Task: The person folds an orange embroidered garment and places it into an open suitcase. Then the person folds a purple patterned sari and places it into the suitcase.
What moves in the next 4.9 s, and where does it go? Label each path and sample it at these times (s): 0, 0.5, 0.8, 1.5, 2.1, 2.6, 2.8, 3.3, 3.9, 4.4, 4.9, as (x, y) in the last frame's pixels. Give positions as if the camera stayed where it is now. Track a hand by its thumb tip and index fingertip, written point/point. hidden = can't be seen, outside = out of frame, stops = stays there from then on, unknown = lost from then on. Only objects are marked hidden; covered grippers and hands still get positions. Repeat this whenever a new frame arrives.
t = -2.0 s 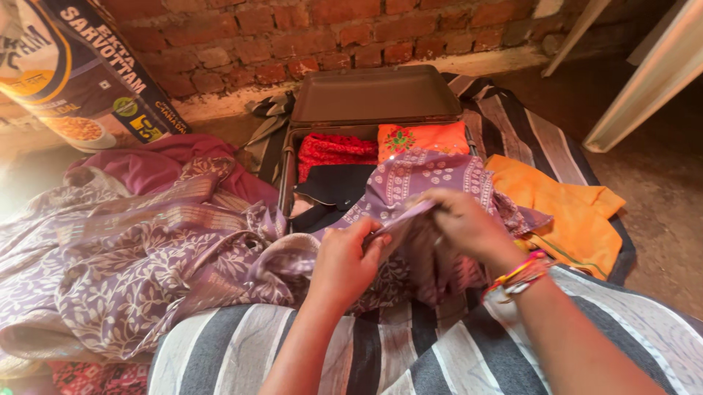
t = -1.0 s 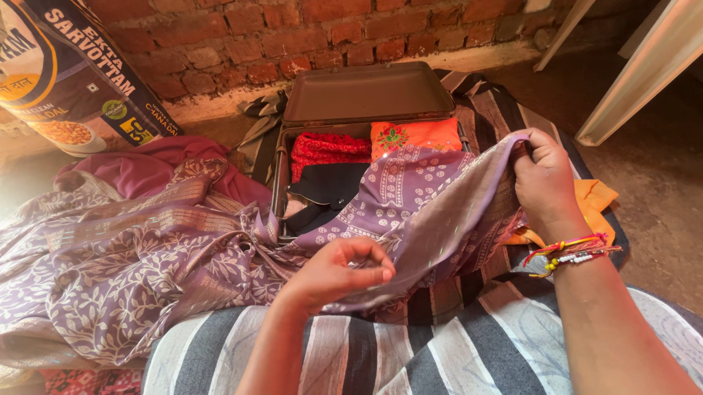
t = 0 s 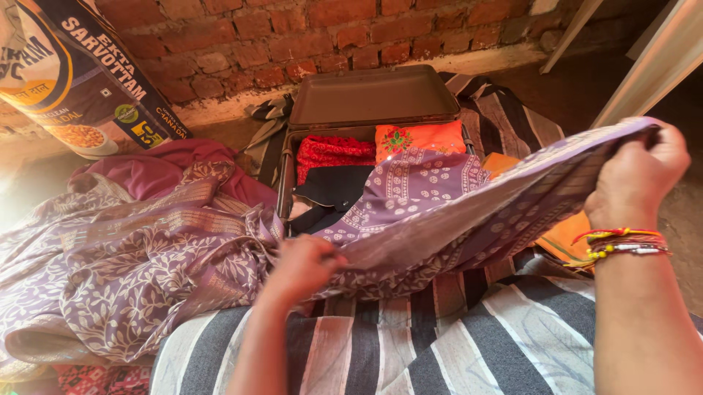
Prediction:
purple patterned sari: (351, 241) (327, 253) (309, 252) (303, 252) (304, 252) (335, 244) (333, 243) (343, 244) (308, 251) stops
left hand: (339, 261)/(337, 256) (280, 228)/(269, 233) (388, 241)/(380, 241) (374, 244)/(367, 238) (388, 252)/(376, 250) (324, 233)/(319, 228) (320, 232)/(317, 226) (308, 257)/(305, 252) (387, 237)/(386, 232) (389, 235)/(387, 233) (384, 251)/(371, 246)
right hand: (636, 125)/(632, 122) (520, 174)/(501, 161) (397, 241)/(382, 235) (425, 199)/(414, 187) (462, 193)/(443, 184) (566, 137)/(556, 133) (569, 134)/(560, 132) (633, 143)/(623, 124) (414, 228)/(390, 206) (402, 240)/(390, 239) (450, 206)/(430, 198)

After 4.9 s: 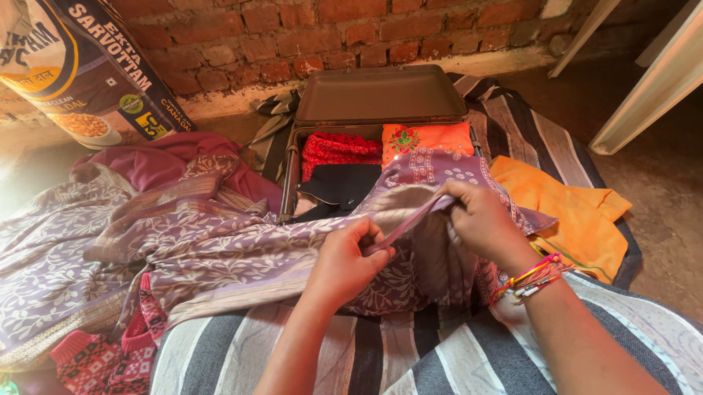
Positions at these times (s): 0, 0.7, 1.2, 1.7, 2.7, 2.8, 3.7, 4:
purple patterned sari: (308, 250) (338, 236) (335, 234) (333, 244) (306, 237) (305, 234) (297, 237) (277, 233)
left hand: (389, 253)/(376, 247) (310, 235)/(305, 230) (273, 229)/(273, 226) (294, 212)/(294, 223) (384, 244)/(388, 214) (378, 238)/(377, 218) (402, 228)/(388, 207) (334, 230)/(334, 221)
right hand: (455, 208)/(436, 200) (569, 151)/(560, 143) (569, 154)/(558, 144) (470, 208)/(452, 196) (410, 229)/(402, 224) (432, 215)/(420, 207) (435, 213)/(424, 203) (461, 201)/(445, 189)

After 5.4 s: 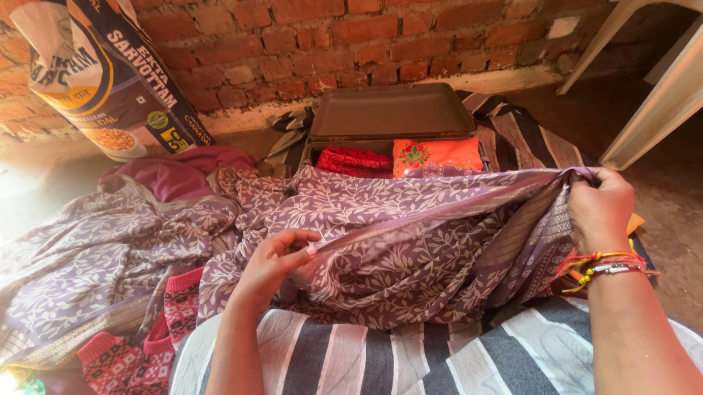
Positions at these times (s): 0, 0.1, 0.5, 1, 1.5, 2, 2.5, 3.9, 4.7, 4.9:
purple patterned sari: (351, 244) (350, 245) (343, 249) (342, 250) (344, 251) (344, 251) (318, 246) (349, 235) (353, 247) (354, 249)
left hand: (312, 251)/(317, 240) (318, 253)/(320, 249) (315, 230)/(314, 240) (323, 238)/(326, 229) (287, 237)/(282, 232) (341, 231)/(341, 235) (399, 244)/(404, 240) (315, 278)/(310, 271) (339, 243)/(322, 226) (352, 256)/(334, 228)
right hand: (578, 172)/(578, 172) (576, 172)/(576, 172) (574, 172)/(576, 171) (574, 174)/(576, 174) (584, 172)/(583, 166) (462, 233)/(447, 224) (415, 250)/(413, 235) (621, 136)/(622, 146) (524, 197)/(519, 189) (531, 188)/(527, 182)

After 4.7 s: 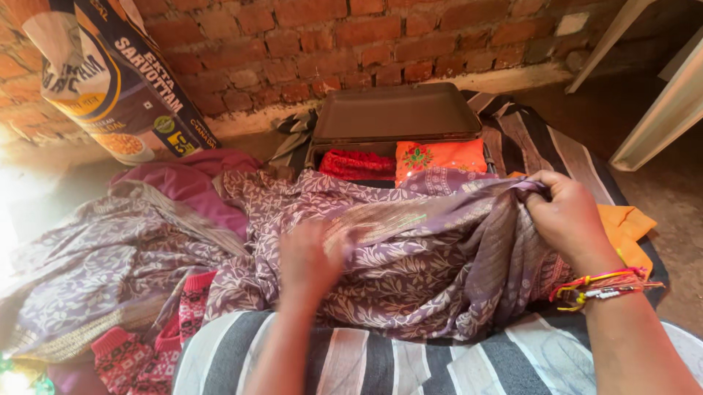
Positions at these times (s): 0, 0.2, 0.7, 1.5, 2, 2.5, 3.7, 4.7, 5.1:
purple patterned sari: (357, 247) (358, 249) (359, 250) (356, 251) (361, 239) (345, 246) (311, 251) (307, 248) (333, 252)
left hand: (343, 243)/(326, 227) (356, 256)/(339, 228) (351, 253)/(340, 244) (238, 233)/(230, 217) (149, 160)/(155, 137) (289, 248)/(295, 243) (398, 230)/(399, 228) (388, 254)/(383, 236) (246, 239)/(250, 232)
right hand: (530, 197)/(525, 188) (537, 188)/(533, 182) (545, 177)/(542, 178) (576, 175)/(576, 173) (585, 167)/(586, 167) (581, 177)/(581, 173) (416, 259)/(406, 249) (438, 224)/(432, 215) (535, 176)/(533, 170)

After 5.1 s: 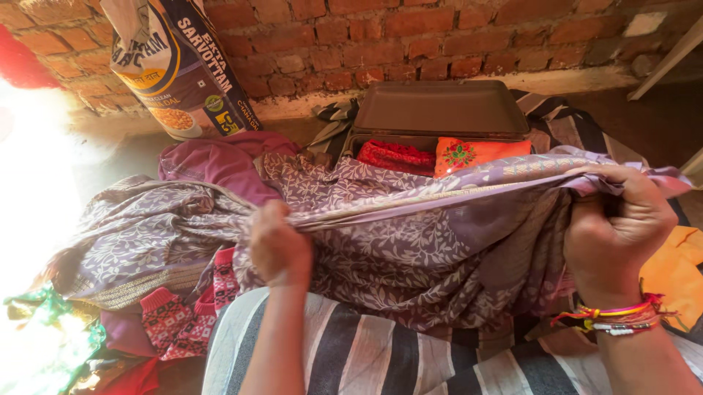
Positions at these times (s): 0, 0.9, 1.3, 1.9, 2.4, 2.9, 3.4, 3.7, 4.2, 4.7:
purple patterned sari: (368, 236) (381, 197) (403, 231) (410, 239) (397, 240) (402, 242) (405, 243) (404, 243) (363, 224) (364, 224)
left hand: (283, 217)/(287, 210) (326, 213)/(328, 205) (291, 223)/(295, 204) (314, 239)/(311, 235) (358, 242)/(354, 226) (382, 228)/(379, 221) (328, 226)/(329, 219) (283, 208)/(281, 203) (441, 235)/(445, 235) (440, 247)/(455, 241)
right hand: (589, 177)/(588, 171) (660, 163)/(659, 158) outside (629, 186)/(628, 188) (591, 193)/(593, 192) (602, 193)/(600, 190) (650, 184)/(653, 181) (652, 188)/(656, 186) (466, 249)/(452, 236) (455, 254)/(441, 236)

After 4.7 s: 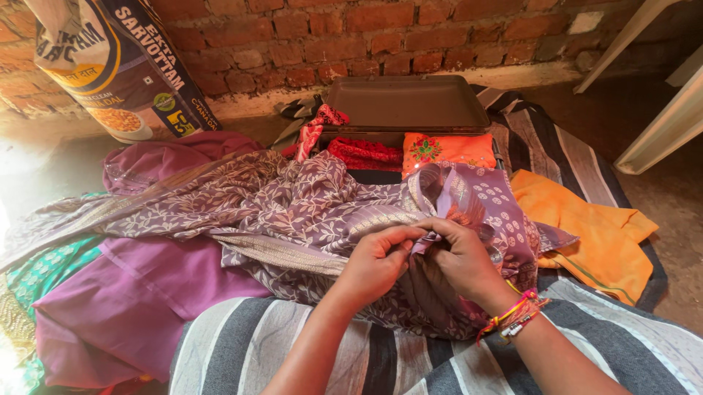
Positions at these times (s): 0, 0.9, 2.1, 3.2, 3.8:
purple patterned sari: (335, 225) (367, 233) (360, 237) (325, 232) (318, 231)
left hand: (412, 243)/(426, 236) (351, 222)/(344, 213) (234, 216)/(241, 222) (403, 248)/(407, 228) (363, 226)/(368, 214)
right hand: (428, 249)/(413, 232) (520, 192)/(513, 178) (559, 192)/(555, 175) (422, 243)/(415, 239) (445, 233)/(442, 228)

